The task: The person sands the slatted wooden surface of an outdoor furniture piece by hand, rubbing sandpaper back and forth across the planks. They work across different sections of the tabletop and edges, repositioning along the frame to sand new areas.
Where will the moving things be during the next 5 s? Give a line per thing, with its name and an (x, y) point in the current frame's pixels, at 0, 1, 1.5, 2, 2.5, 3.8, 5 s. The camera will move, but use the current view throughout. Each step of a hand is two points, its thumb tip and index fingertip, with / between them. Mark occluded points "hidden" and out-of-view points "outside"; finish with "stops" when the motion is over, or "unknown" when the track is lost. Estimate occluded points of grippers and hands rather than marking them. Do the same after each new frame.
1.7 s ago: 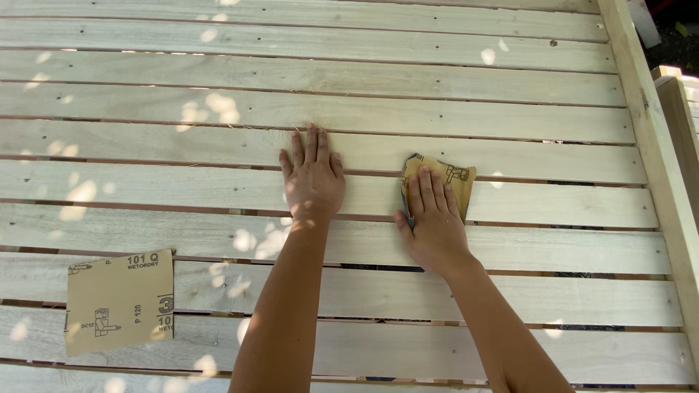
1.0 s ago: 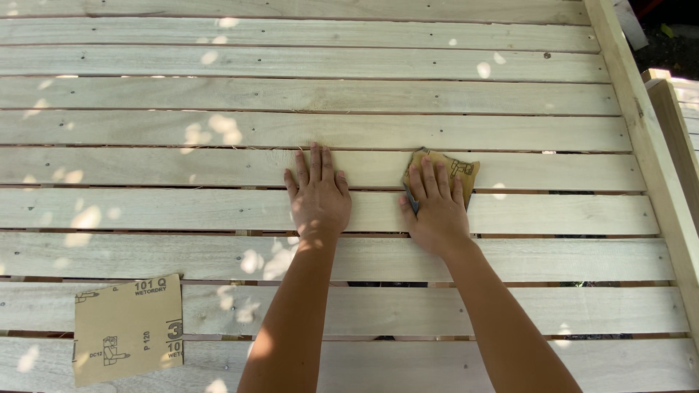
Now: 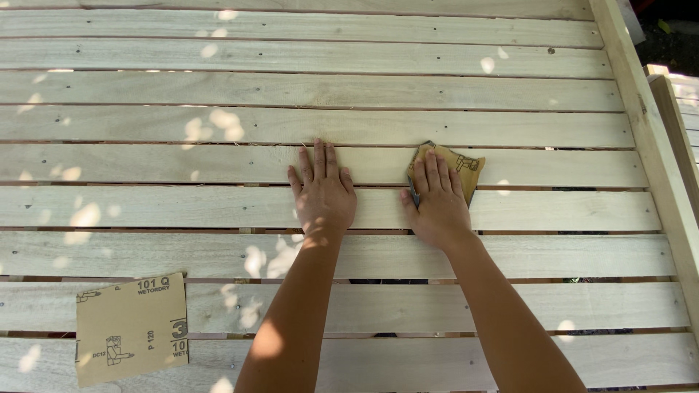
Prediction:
folded worn sandpaper: (444, 175) (423, 214) (418, 189) (407, 133) (408, 132) (432, 126) (397, 163)
left hand: (344, 168)/(327, 143) (344, 169)/(327, 143) (344, 168)/(328, 143) (342, 168)/(326, 142) (344, 167)/(327, 142) (345, 168)/(328, 143) (297, 183)/(280, 152)
right hand: (403, 190)/(420, 159) (379, 234)/(392, 196) (375, 206)/(392, 169) (364, 151)/(382, 119) (363, 145)/(374, 116) (386, 135)/(402, 107) (356, 177)/(366, 146)

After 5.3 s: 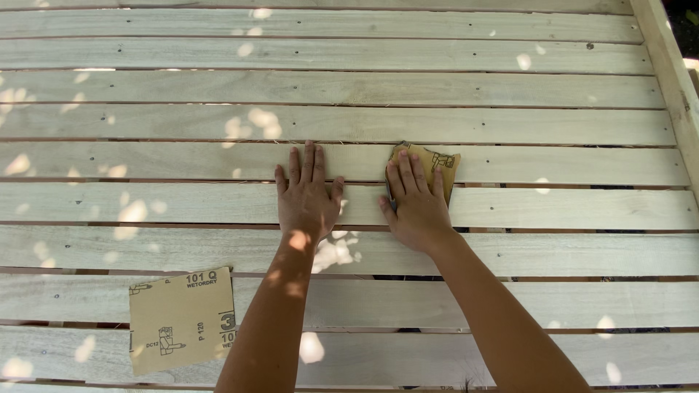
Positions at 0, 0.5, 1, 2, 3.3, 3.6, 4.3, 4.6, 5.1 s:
folded worn sandpaper: (424, 175) (398, 179) (361, 154) (301, 123) (273, 120) (401, 123) (465, 123) (384, 121) (515, 120)
left hand: (340, 178)/(317, 148) (324, 180)/(298, 150) (309, 177)/(283, 148) (297, 178)/(271, 146) (285, 177)/(252, 140) (290, 180)/(259, 143) (319, 172)/(290, 144) (349, 174)/(324, 142) (348, 174)/(326, 141)
right hand: (380, 197)/(391, 161) (357, 203)/(365, 165) (327, 174)/(331, 143) (311, 160)/(291, 142) (282, 150)/(268, 142) (394, 146)/(392, 138) (461, 146)/(457, 135) (389, 153)/(377, 142) (511, 140)/(510, 136)

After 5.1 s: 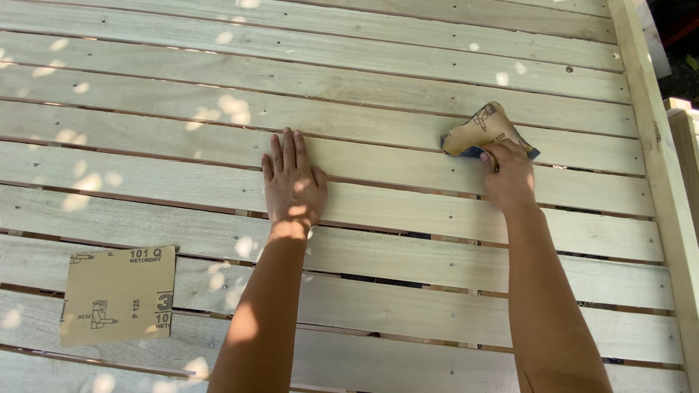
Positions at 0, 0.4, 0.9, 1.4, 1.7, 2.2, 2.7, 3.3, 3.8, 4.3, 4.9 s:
folded worn sandpaper: (487, 133) (393, 126) (418, 126) (446, 132) (407, 125) (409, 128) (340, 118) (381, 125) (419, 130) (273, 113) (217, 105)
left hand: (313, 167)/(294, 132) (311, 169)/(293, 132) (311, 167)/(295, 130) (313, 169)/(296, 131) (312, 167)/(296, 130) (311, 168)/(296, 131) (312, 169)/(297, 131) (313, 168)/(292, 131) (251, 162)/(224, 128) (228, 160)/(196, 128) (213, 163)/(186, 126)
right hand: (482, 152)/(481, 148) (392, 151)/(390, 140) (420, 155)/(416, 146) (445, 155)/(444, 147) (420, 158)/(413, 147) (411, 155)/(409, 149) (353, 151)/(340, 139) (377, 149)/(371, 140) (415, 152)/(414, 143) (283, 143)/(264, 130) (231, 136)/(213, 123)

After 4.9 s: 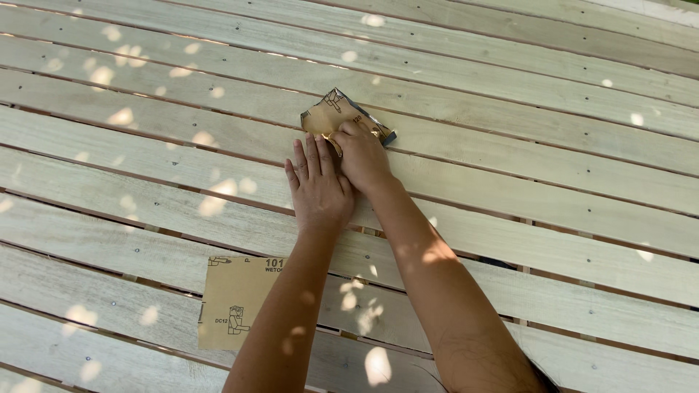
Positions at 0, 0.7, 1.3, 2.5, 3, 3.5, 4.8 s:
folded worn sandpaper: (345, 119) (373, 125) (406, 133) (360, 123) (382, 126) (406, 131) (369, 130)
right hand: (353, 151)/(336, 136) (382, 161)/(363, 143) (410, 165)/(397, 146) (370, 155)/(350, 140) (400, 165)/(381, 147) (420, 169)/(402, 152) (376, 168)/(358, 144)

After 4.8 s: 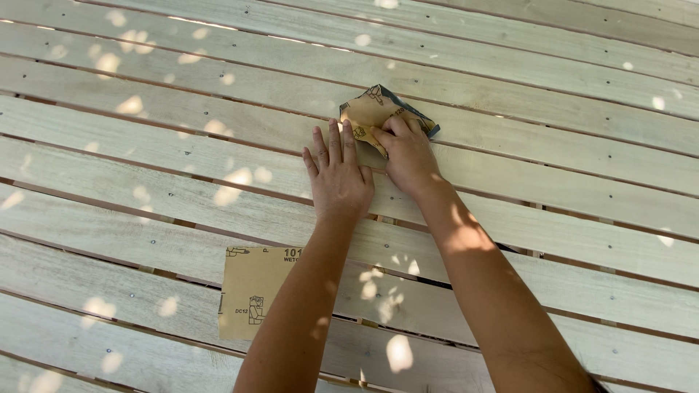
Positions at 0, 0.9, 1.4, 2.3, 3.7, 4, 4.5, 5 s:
folded worn sandpaper: (386, 117) (449, 228) (457, 219) (463, 309) (396, 387) (400, 323) (408, 330) (412, 330)
flat tan sandpaper sheet: (270, 294) (270, 294) (270, 294) (270, 294) (264, 298) (261, 296) (243, 285) (202, 245)
left hand: (360, 167)/(343, 121) (360, 167)/(348, 126) (401, 209)/(385, 169) (383, 307)/(372, 264) (333, 364)/(316, 299) (330, 345)/(339, 303) (308, 328)/(306, 293) (228, 271)/(225, 236)
right hand: (392, 156)/(373, 132) (405, 260)/(418, 221) (411, 241)/(418, 203) (409, 331)/(422, 285) outside/(358, 344) (340, 317)/(371, 273) (351, 318)/(386, 281) (357, 312)/(390, 275)

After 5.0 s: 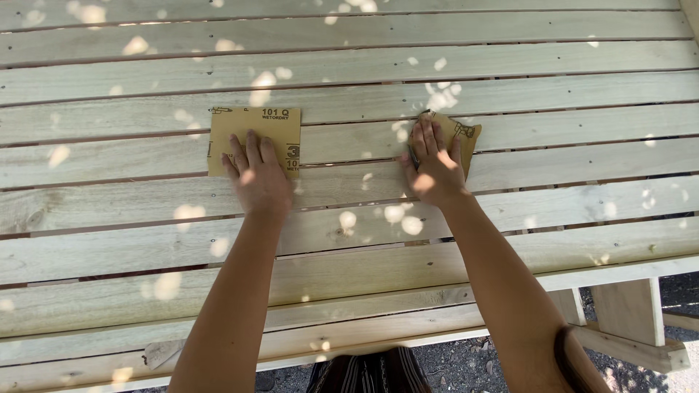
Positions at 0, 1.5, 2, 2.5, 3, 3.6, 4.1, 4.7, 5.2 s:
folded worn sandpaper: (444, 145) (370, 205) (343, 208) (370, 198) (462, 202) (469, 202) (463, 197) (404, 215) (332, 279)
flat tan sandpaper sheet: (255, 143) (230, 135) (198, 127) stops
left hand: (280, 165)/(267, 137) (269, 159)/(263, 136) (244, 178)/(231, 135) (283, 185)/(276, 158) (280, 182)/(275, 157) (269, 187)/(264, 161) (272, 186)/(266, 159) (289, 203)/(283, 170) (299, 219)/(289, 185)
right hand: (399, 151)/(416, 115) (341, 224)/(345, 193) (311, 218)/(342, 186) (328, 211)/(349, 179) (416, 191)/(455, 169) (412, 188)/(441, 163) (418, 184)/(448, 163) (367, 215)/(393, 186) (306, 307)/(309, 269)

